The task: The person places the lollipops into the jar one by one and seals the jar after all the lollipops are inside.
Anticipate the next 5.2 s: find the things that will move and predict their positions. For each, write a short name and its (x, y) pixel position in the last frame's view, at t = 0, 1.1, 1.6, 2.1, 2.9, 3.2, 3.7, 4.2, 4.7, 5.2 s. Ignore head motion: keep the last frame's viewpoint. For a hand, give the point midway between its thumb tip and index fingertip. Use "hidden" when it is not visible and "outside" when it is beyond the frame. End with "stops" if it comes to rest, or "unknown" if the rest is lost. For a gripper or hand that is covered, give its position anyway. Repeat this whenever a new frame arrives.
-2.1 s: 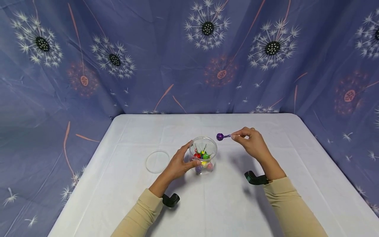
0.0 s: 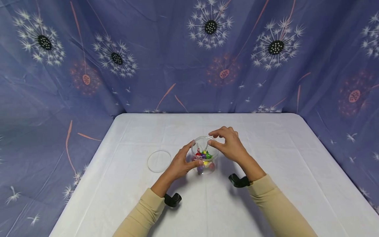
clear plastic jar lid: (159, 161) (159, 161) (159, 161) (159, 161) (159, 161) (160, 159) (160, 160) (163, 160) (171, 150) (179, 149)
left hand: (202, 151) (202, 151) (202, 151) (192, 148) (160, 155) (160, 160) (161, 161) (163, 158) (172, 150) (180, 149)
right hand: (212, 139) (215, 153) stops

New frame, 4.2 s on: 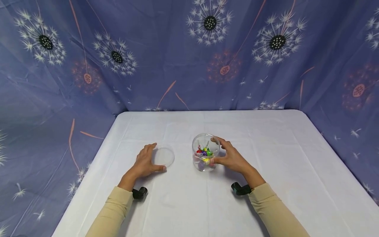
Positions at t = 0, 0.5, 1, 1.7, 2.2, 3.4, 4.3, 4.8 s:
clear plastic jar lid: (163, 157) (171, 147) (179, 146) (180, 145) (187, 137) (209, 142) stops
left hand: (164, 156) (173, 148) (180, 146) (182, 144) (189, 136) (212, 142) (207, 144) (206, 146)

